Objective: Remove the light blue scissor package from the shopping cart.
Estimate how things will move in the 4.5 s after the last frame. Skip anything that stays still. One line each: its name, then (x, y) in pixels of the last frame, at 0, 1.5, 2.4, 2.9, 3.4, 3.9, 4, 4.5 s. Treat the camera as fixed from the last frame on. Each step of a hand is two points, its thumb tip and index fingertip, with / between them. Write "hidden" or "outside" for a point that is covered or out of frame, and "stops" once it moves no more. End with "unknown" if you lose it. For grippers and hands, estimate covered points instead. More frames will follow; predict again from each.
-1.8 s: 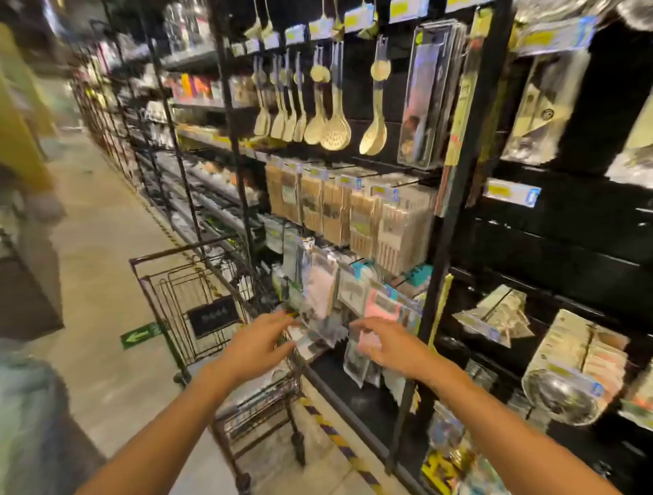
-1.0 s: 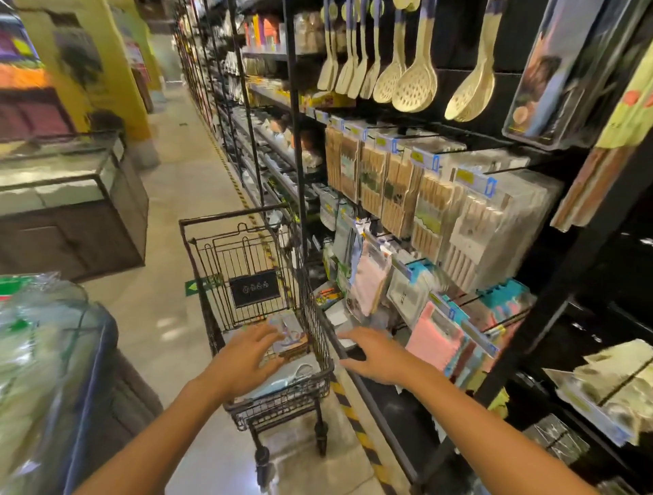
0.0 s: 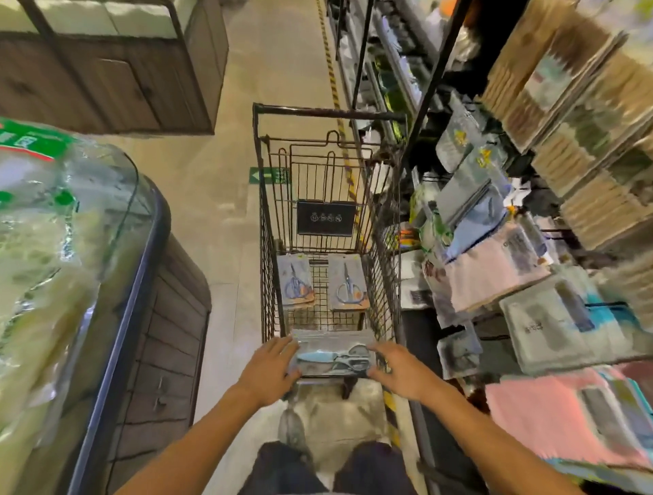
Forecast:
light blue scissor package: (331, 355) (339, 312) (318, 297) (297, 307) (291, 317) (290, 277) (290, 260) (310, 214)
dark blue scissor package: hidden (344, 340) (344, 340) (344, 340) (344, 340) (347, 293) (355, 278) (388, 248)
left hand: (300, 370)/(292, 358) (308, 328)/(301, 306) (326, 305)/(290, 274) (303, 317)/(277, 285) (295, 328)/(272, 294) (294, 289)/(270, 247) (293, 271)/(268, 228) (310, 232)/(281, 172)
right hand: (369, 368)/(369, 346) (358, 308)/(353, 303) (336, 311)/(335, 285) (349, 340)/(342, 323) (345, 354)/(330, 332) (359, 304)/(357, 277) (366, 289)/(371, 257) (391, 272)/(420, 228)

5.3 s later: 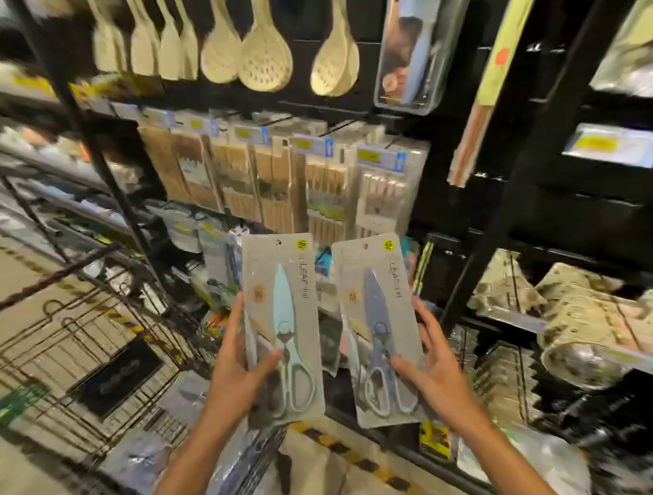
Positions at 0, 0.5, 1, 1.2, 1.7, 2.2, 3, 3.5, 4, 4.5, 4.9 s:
light blue scissor package: (284, 329) outside outside outside outside outside outside outside outside outside outside
dark blue scissor package: (379, 330) outside outside outside outside outside outside outside outside stops
left hand: (288, 348)/(246, 291) (609, 438)/(564, 342) outside outside outside outside outside outside outside outside outside
right hand: (393, 355)/(419, 300) outside outside outside outside outside outside outside outside outside outside

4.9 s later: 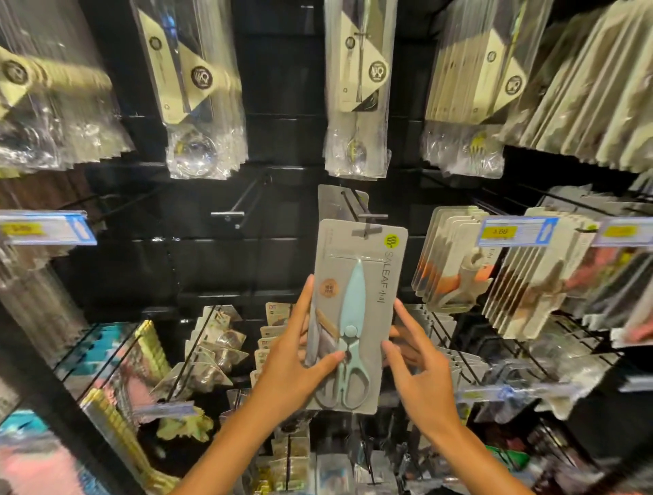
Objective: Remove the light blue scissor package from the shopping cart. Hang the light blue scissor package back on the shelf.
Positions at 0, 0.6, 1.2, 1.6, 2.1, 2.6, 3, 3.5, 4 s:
light blue scissor package: (354, 316) (355, 309) (351, 259) (349, 244) (341, 247) hidden hidden hidden hidden
left hand: (347, 352)/(311, 276) (354, 336)/(315, 267) (361, 283)/(319, 231) (337, 299)/(318, 255) (198, 463)/(185, 406) outside outside outside outside
right hand: (386, 343)/(397, 300) (384, 328)/(392, 287) (347, 284)/(369, 239) (348, 300)/(360, 265) (251, 409)/(234, 382) outside outside outside outside

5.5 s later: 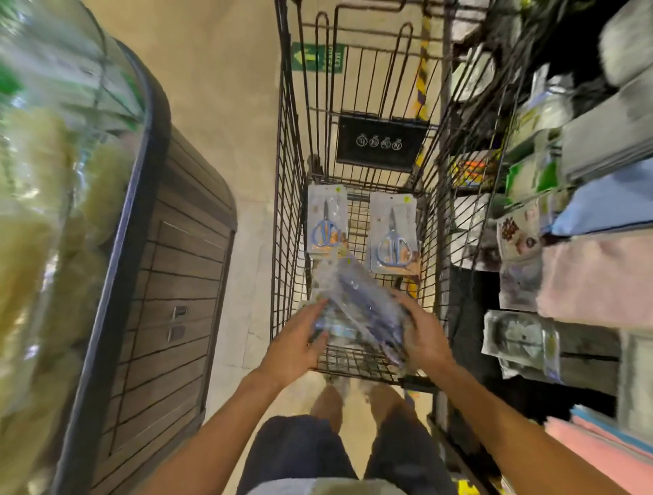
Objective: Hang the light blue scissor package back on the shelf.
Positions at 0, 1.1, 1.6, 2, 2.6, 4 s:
dark blue scissor package: (362, 309) (319, 285) (318, 284) (308, 268) (393, 366) hidden
light blue scissor package: (337, 327) (337, 327) (337, 327) (390, 306) (579, 439) hidden
left hand: (328, 333)/(327, 300) (314, 310)/(295, 264) (313, 305)/(294, 257) (307, 285)/(276, 226) (383, 362)/(344, 240) unknown
right hand: (395, 319)/(387, 295) (371, 344)/(368, 313) (373, 349)/(360, 321) (408, 316)/(410, 291) (546, 436)/(627, 371) unknown

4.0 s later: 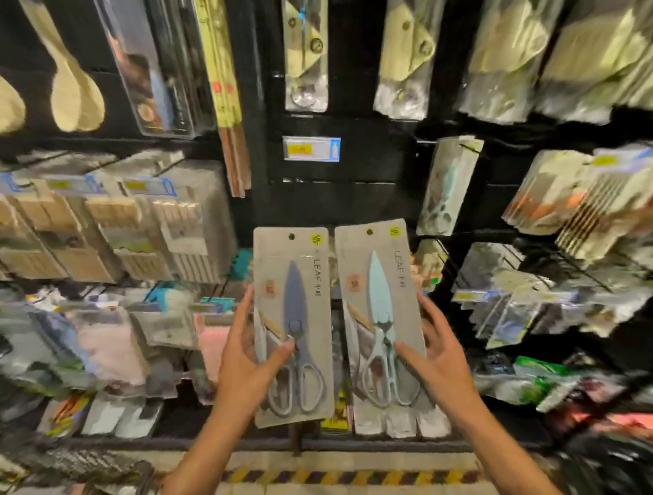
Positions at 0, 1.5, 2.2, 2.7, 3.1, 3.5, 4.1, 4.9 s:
dark blue scissor package: (294, 325) (449, 222) (439, 209) (442, 193) (446, 192) (458, 204) (485, 228) (482, 214)
light blue scissor package: (381, 318) (554, 209) (524, 201) (504, 180) (506, 176) (604, 123) stops
left hand: (293, 340)/(254, 285) (450, 238)/(427, 189) (438, 226)/(417, 178) (441, 212)/(420, 165) (448, 210)/(423, 163) (458, 223)/(435, 177) (490, 244)/(466, 193) (489, 225)/(460, 185)
right hand: (395, 343)/(417, 291) (522, 242)/(544, 206) (503, 242)/(523, 210) (475, 217)/(496, 189) (470, 213)/(495, 188) (492, 209)/(499, 176) (510, 233)/(525, 196) (504, 223)/(514, 191)

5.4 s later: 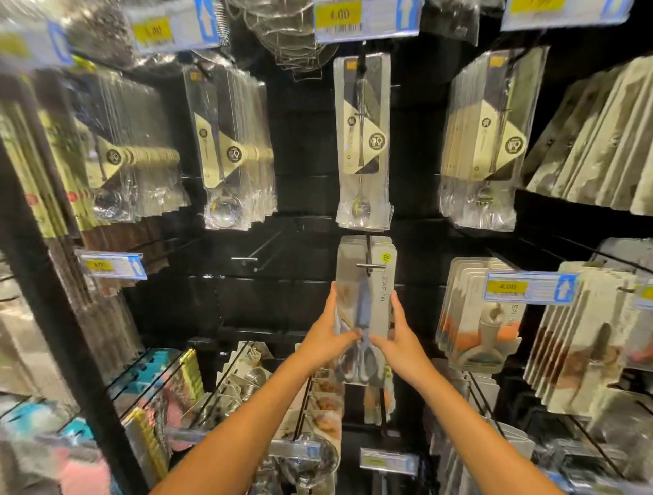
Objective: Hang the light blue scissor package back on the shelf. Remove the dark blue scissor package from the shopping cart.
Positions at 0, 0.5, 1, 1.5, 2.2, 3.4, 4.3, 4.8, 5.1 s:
dark blue scissor package: (364, 314) (370, 292) hidden hidden hidden hidden hidden hidden hidden
left hand: (367, 331)/(338, 281) (321, 369)/(313, 328) outside outside outside outside outside outside outside
right hand: (364, 330)/(389, 283) (356, 372)/(364, 335) outside outside outside outside outside outside outside

